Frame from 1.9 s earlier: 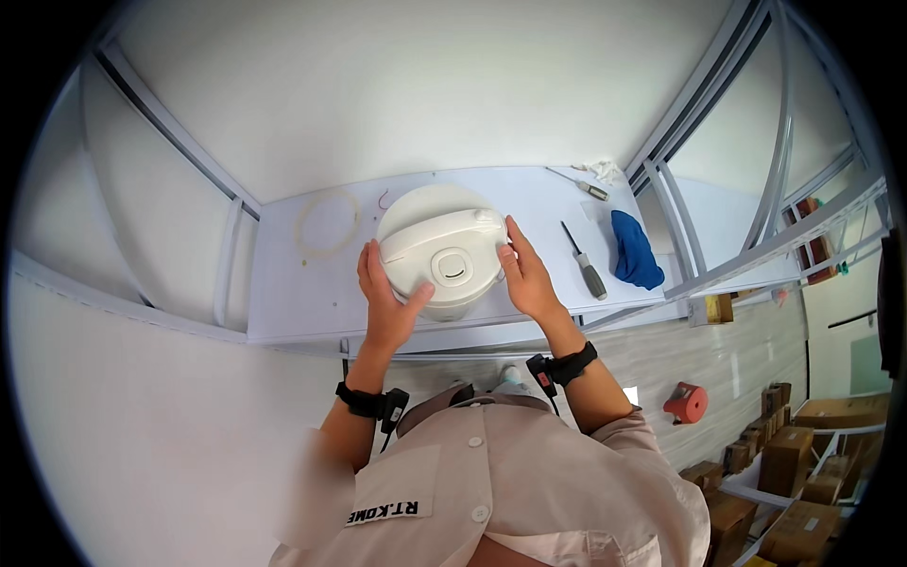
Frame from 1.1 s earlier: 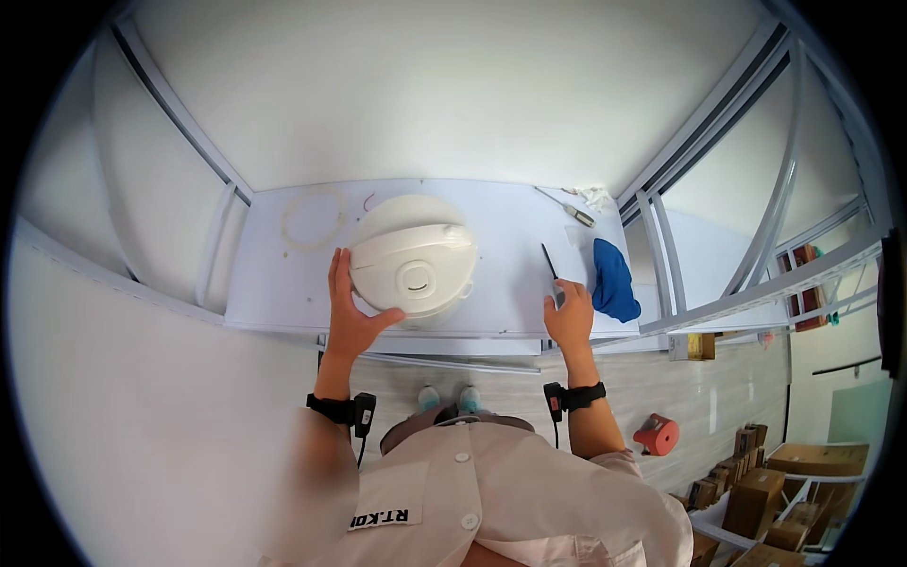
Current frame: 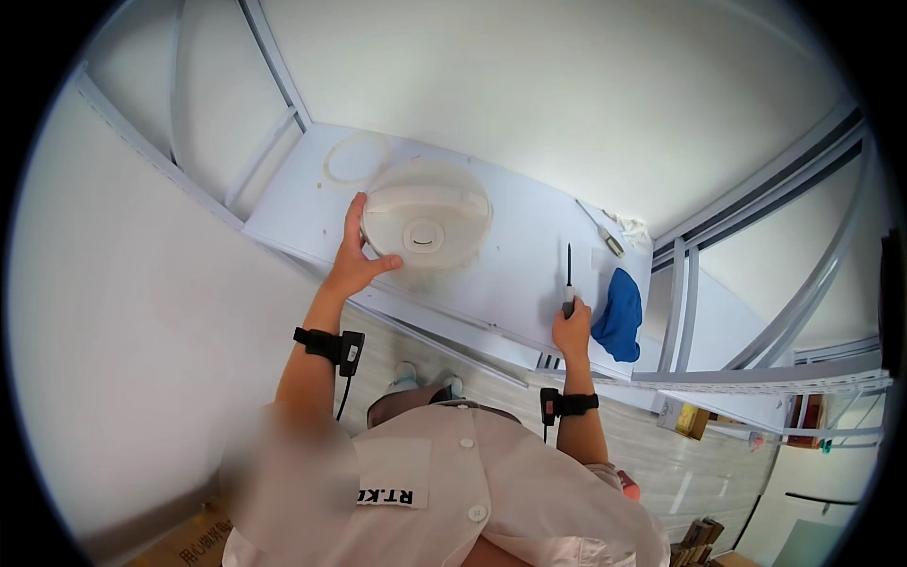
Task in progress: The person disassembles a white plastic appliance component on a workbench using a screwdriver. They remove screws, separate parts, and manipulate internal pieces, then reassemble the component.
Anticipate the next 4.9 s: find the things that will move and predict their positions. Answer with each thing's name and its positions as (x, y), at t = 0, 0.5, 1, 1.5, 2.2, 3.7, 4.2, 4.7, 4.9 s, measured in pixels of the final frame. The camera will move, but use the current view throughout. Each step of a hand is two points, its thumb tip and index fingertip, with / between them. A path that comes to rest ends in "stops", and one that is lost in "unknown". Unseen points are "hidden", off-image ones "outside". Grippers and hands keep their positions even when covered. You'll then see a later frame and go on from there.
round white plastic cooker lid: (425, 217) (426, 213) (434, 216) (434, 213) (442, 196) (544, 299) (532, 305) (534, 284) (530, 284)
white cooker body with metal inner cover: (429, 264) (432, 259) (438, 257) (432, 252) (430, 232) (423, 224) stops
large gray-handled screwdriver with black shaft: (570, 286) (533, 253) (508, 218) (502, 216) (527, 223) (605, 351) (546, 359) (556, 343) (563, 334)
left hand: (403, 262)/(362, 195) (405, 267)/(365, 195) (401, 269)/(379, 186) (399, 262)/(388, 178) (396, 258)/(386, 151) (500, 257)/(512, 259) (503, 295)/(497, 276) (503, 289)/(479, 269) (509, 297)/(478, 262)
right hand: (558, 309)/(572, 296) (511, 277)/(520, 269) (484, 242)/(504, 219) (477, 244)/(504, 219) (489, 235)/(510, 236) (573, 342)/(590, 340) (559, 349)/(555, 347) (557, 351)/(557, 338) (555, 347)/(559, 331)

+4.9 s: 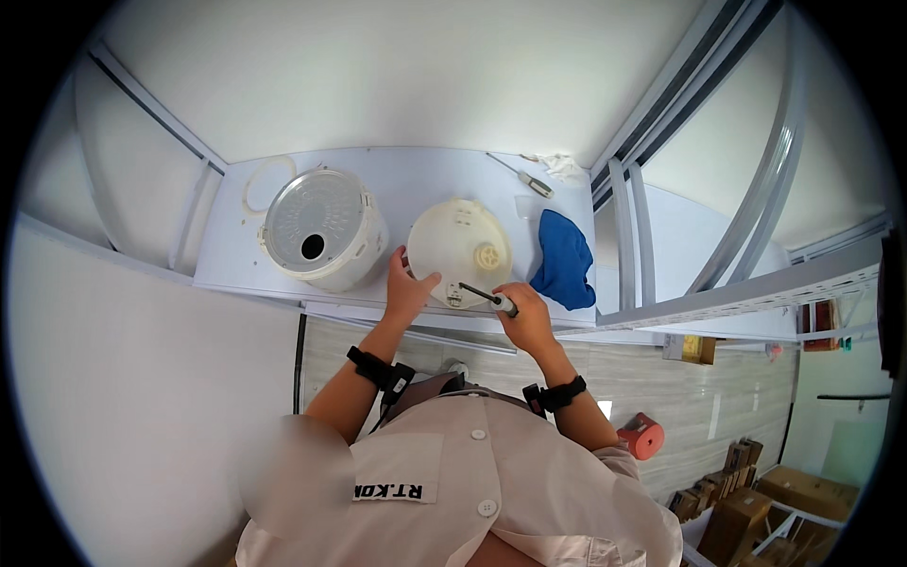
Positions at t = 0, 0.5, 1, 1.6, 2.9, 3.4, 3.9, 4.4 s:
large gray-handled screwdriver with black shaft: (493, 298) (514, 272) (501, 277) (499, 310) (472, 283) (459, 270) (451, 268) (452, 259)
left hand: (438, 273)/(403, 247) (451, 285)/(410, 238) (452, 298)/(443, 271) (450, 294)/(446, 278) (443, 277)/(442, 263) stops
right hand: (499, 312)/(497, 295) (507, 298)/(518, 279) (510, 311)/(517, 282) (513, 325)/(520, 312) (485, 289)/(494, 289) (468, 268)/(482, 272) (457, 281)/(462, 273) (459, 267)/(469, 250)

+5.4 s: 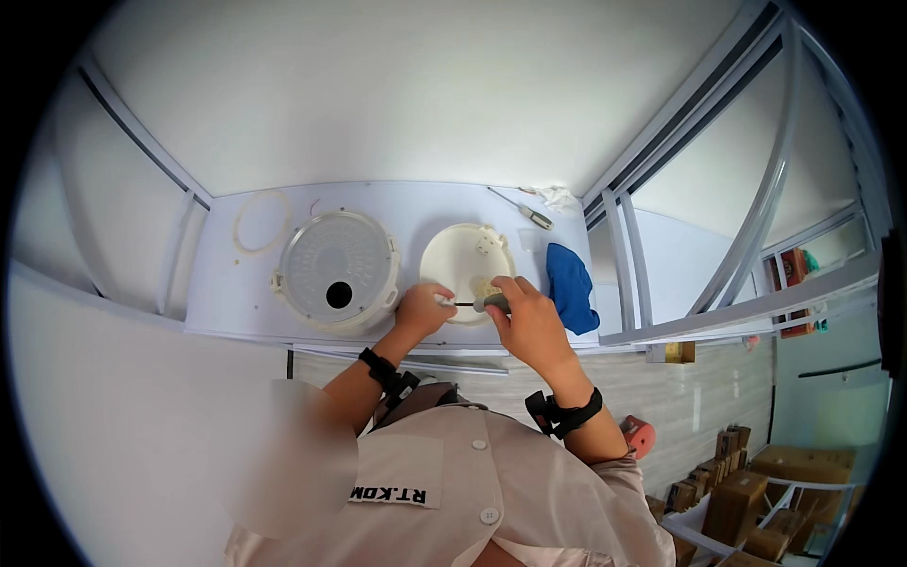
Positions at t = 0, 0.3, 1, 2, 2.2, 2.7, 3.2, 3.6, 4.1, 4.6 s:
large gray-handled screwdriver with black shaft: (483, 303) (473, 297) (467, 294) (472, 300) (474, 302) (474, 302) (471, 302) (470, 301) (481, 294) (570, 300)
left hand: (455, 311)/(449, 298) (445, 309)/(439, 296) (440, 309)/(433, 297) (444, 310)/(438, 299) (442, 311)/(438, 299) (443, 311)/(438, 298) (433, 302)/(431, 283) (432, 302)/(432, 298) (438, 296)/(435, 294) (496, 322)/(497, 318)
right hand: (488, 311)/(497, 287) (480, 304)/(490, 282) (476, 300)/(479, 280) (483, 308)/(487, 279) (488, 311)/(490, 282) (480, 306)/(488, 277) (483, 308)/(490, 284) (479, 310)/(486, 286) (491, 301)/(502, 277) (587, 311)/(606, 296)

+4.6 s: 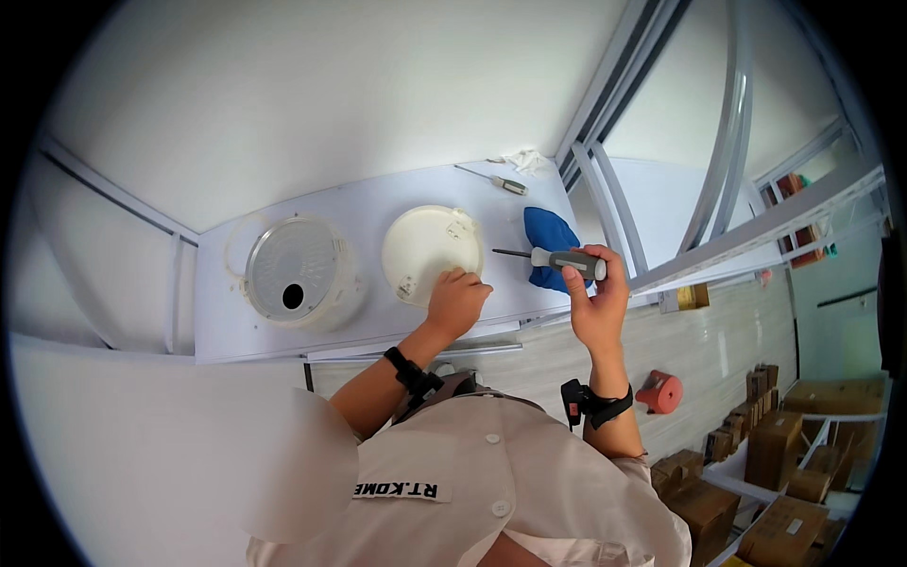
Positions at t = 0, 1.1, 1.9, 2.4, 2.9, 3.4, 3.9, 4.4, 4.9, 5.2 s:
large gray-handled screwdriver with black shaft: (546, 258) (514, 278) (457, 280) (445, 281) (445, 283) (440, 283) (426, 285) (422, 284) (427, 285) (433, 281)
left hand: (485, 296)/(486, 292) (420, 297)/(408, 276) (423, 296)/(412, 280) (427, 295)/(418, 284) stops
right hand: (565, 266)/(583, 247) (529, 282)/(545, 260) (465, 289)/(476, 265) (453, 292)/(462, 270) (454, 292)/(462, 271) (448, 294)/(452, 272) (429, 291)/(432, 278) (422, 294)/(421, 270) (425, 290)/(431, 273) (434, 288)/(442, 267)

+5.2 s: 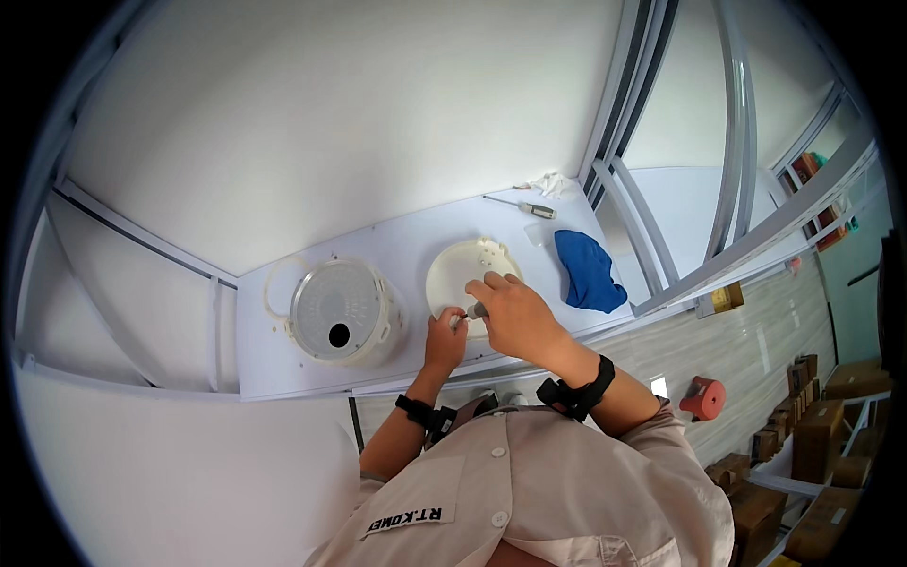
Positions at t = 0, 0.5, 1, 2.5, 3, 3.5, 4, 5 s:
large gray-handled screwdriver with black shaft: (475, 312) (477, 311) (476, 309) (490, 313) (497, 308) (503, 305) (492, 304) (570, 291)
left hand: (464, 322)/(462, 311) (462, 322)/(461, 311) (462, 321)/(459, 310) (463, 321)/(460, 311) (465, 321)/(461, 313) (463, 315)/(458, 309) (454, 310)/(446, 304) (460, 313)/(438, 305)
right hand: (476, 319)/(482, 298) (480, 316)/(471, 294) (479, 315)/(471, 291) (493, 324)/(487, 297) (517, 318)/(506, 295) (524, 316)/(518, 295) (515, 315)/(508, 295) (593, 297)/(595, 282)

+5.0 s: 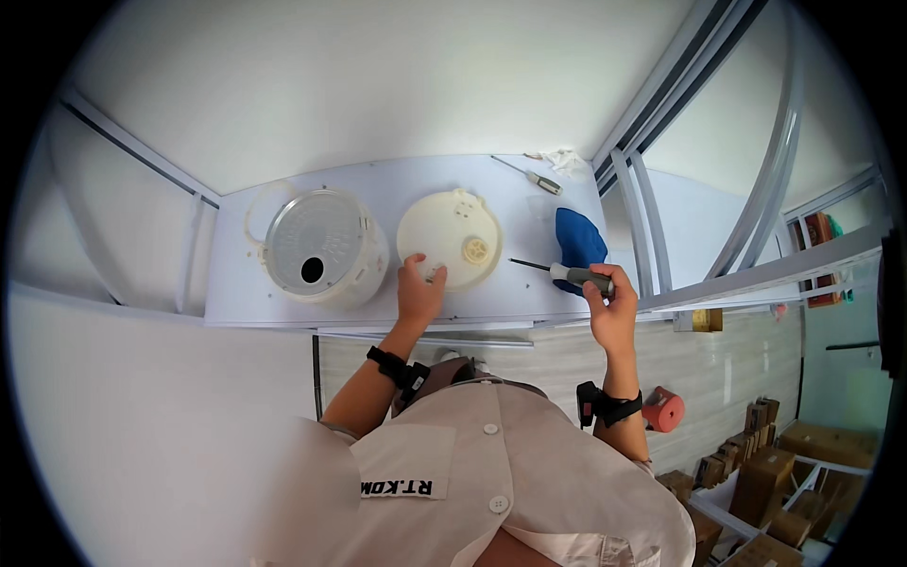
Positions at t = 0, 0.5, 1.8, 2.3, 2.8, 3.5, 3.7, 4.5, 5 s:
large gray-handled screwdriver with black shaft: (561, 272) (548, 281) (553, 285) (559, 289) (562, 285) (558, 278) (545, 271) (486, 277) (470, 283)
left hand: (443, 269)/(421, 256) (442, 271)/(420, 254) (496, 283)/(505, 269) (506, 283)/(506, 280) (505, 278)/(502, 276) (493, 280)/(497, 267) (451, 276)/(449, 262) (440, 282)/(424, 262) (443, 282)/(436, 264)
right hand: (584, 284)/(589, 270) (568, 285)/(573, 272) (575, 292)/(581, 277) (578, 294)/(584, 279) (582, 292)/(589, 279) (578, 285)/(585, 273) (564, 274)/(571, 261) (507, 288)/(509, 269) (489, 298)/(488, 281)

